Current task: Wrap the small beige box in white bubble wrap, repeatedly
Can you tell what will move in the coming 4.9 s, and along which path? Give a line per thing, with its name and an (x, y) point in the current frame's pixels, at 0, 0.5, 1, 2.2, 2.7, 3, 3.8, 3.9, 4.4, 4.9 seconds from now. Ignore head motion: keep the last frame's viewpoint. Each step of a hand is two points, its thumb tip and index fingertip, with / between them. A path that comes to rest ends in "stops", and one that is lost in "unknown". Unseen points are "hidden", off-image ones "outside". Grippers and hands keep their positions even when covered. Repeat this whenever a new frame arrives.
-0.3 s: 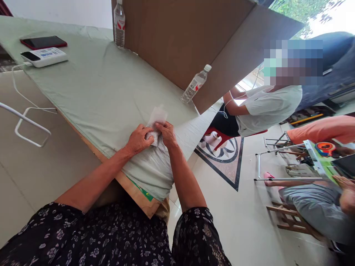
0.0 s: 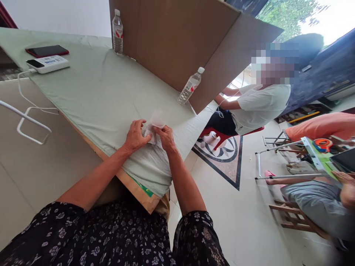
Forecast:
white bubble wrap sheet: (154, 127) (151, 139) (149, 139) (150, 135) (150, 137) stops
left hand: (148, 135)/(146, 122) (149, 136)/(148, 131) (146, 137)/(146, 134) (150, 136)/(146, 128) (152, 135)/(149, 133) (151, 134)/(147, 128) (151, 135)/(148, 123) (151, 135)/(148, 123) (151, 135)/(147, 122) (146, 135)/(143, 121)
right hand: (152, 125)/(151, 127) (147, 148)/(146, 133) (149, 146)/(147, 133) (156, 130)/(154, 137) (154, 129)/(154, 137) (156, 130)/(153, 133) (145, 143)/(148, 132) (145, 143)/(147, 133) (149, 138)/(154, 123) (149, 135)/(154, 124)

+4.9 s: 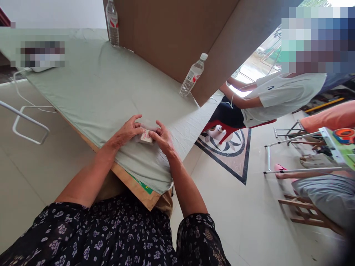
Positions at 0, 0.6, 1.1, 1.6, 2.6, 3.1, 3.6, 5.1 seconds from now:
white bubble wrap sheet: (147, 134) (146, 134) (145, 134) (143, 134) (145, 133) (145, 133) (144, 133) (150, 124)
left hand: (145, 130)/(142, 116) (145, 132)/(143, 116) (145, 129)/(143, 115) (143, 127)/(144, 118) (138, 122)/(138, 115) (137, 123)/(138, 119) (138, 124)/(140, 121) (148, 133)/(146, 115)
right hand: (147, 131)/(154, 119) (148, 121)/(148, 126) (145, 122)/(146, 125) (144, 137)/(142, 133) (143, 138)/(147, 126) (158, 131)/(157, 128) (147, 131)/(145, 133) (156, 95)/(155, 98)

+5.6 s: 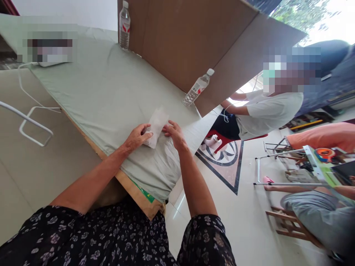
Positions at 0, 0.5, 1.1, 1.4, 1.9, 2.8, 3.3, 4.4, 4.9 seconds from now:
small beige box: (149, 139) (148, 135) (148, 135) (149, 135) (149, 135) (149, 135) (149, 135) (178, 130) (182, 135)
white bubble wrap sheet: (155, 129) (152, 125) (155, 126) (155, 126) (152, 127) (147, 134) (146, 135) (150, 133) (149, 132)
left hand: (152, 133)/(151, 126) (149, 128)/(148, 120) (148, 130)/(144, 124) (135, 120)/(133, 124) (144, 122)/(146, 116) (135, 137)/(145, 124) (136, 134)/(142, 123) (138, 145)/(142, 126) (137, 145)/(142, 127)
right hand: (164, 122)/(166, 121) (156, 120)/(160, 117) (166, 124)/(164, 126) (169, 126)/(167, 125) (163, 128)/(164, 124) (163, 127)/(166, 120) (164, 128)/(165, 122) (174, 134)/(178, 126) (150, 145)/(154, 132)

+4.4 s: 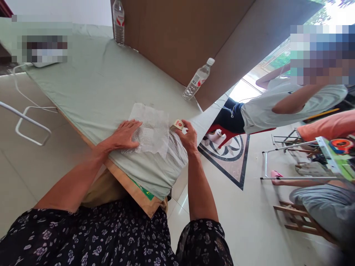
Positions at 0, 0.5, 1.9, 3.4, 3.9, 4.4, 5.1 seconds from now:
small beige box: (178, 126) (182, 131) (182, 131) (154, 130) (155, 131) (152, 131) (151, 129)
left hand: (137, 143)/(141, 124) (137, 143)/(141, 125) (144, 143)/(144, 123) (117, 112)/(117, 103) (12, 108)/(19, 123) (111, 153)/(112, 157) (145, 134)/(151, 124)
right hand: (174, 130)/(178, 122) (149, 143)/(153, 129) (179, 132)/(184, 125) (154, 137)/(156, 122) (156, 137)/(159, 123) (152, 138)/(155, 123) (151, 158)/(150, 148)

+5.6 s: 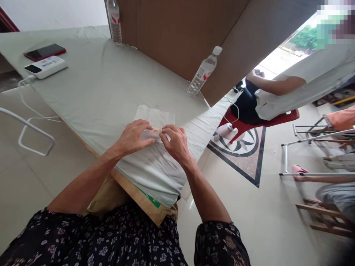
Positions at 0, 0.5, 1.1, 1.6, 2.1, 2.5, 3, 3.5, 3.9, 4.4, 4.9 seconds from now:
small beige box: (154, 134) (154, 137) (152, 141) (146, 139) (145, 139) (149, 139) (154, 140) hidden hidden hidden hidden
white bubble wrap sheet: (155, 125) (155, 126) (154, 129) (153, 129) (152, 130) (155, 130) (161, 132) (162, 131) (163, 130) (160, 125) (157, 125)
left hand: (155, 139)/(152, 131) (153, 132)/(149, 133) (152, 134)/(149, 135) (139, 130)/(133, 126) (138, 133)/(131, 136) (147, 131)/(147, 132) (153, 137)/(155, 135) (155, 138)/(156, 137) (155, 140)/(161, 135) (155, 139)/(160, 126) (153, 137)/(153, 125)
right hand: (161, 133)/(160, 135) (158, 131)/(160, 134) (154, 143)/(151, 139) (154, 141)/(149, 139) (153, 141)/(149, 139) (154, 140)/(151, 135) (169, 139)/(169, 135) (164, 135)/(175, 127) (165, 136)/(173, 125) (158, 131)/(164, 122) (157, 141)/(153, 126)

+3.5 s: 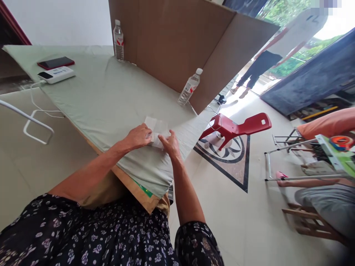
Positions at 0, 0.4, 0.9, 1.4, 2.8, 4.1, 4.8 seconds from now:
white bubble wrap sheet: (156, 132) (157, 131) (155, 127) (152, 126) (152, 128) (150, 139) (149, 135)
left hand: (150, 137)/(151, 137) (150, 138)/(155, 135) (150, 138)/(155, 128) (148, 136)/(148, 126) (150, 137)/(152, 133) stops
right hand: (158, 135)/(168, 130) (159, 137)/(166, 128) (153, 131)/(158, 124) (152, 140)/(148, 127) (152, 125)/(153, 126) (150, 137)/(147, 135) (150, 135)/(148, 134)

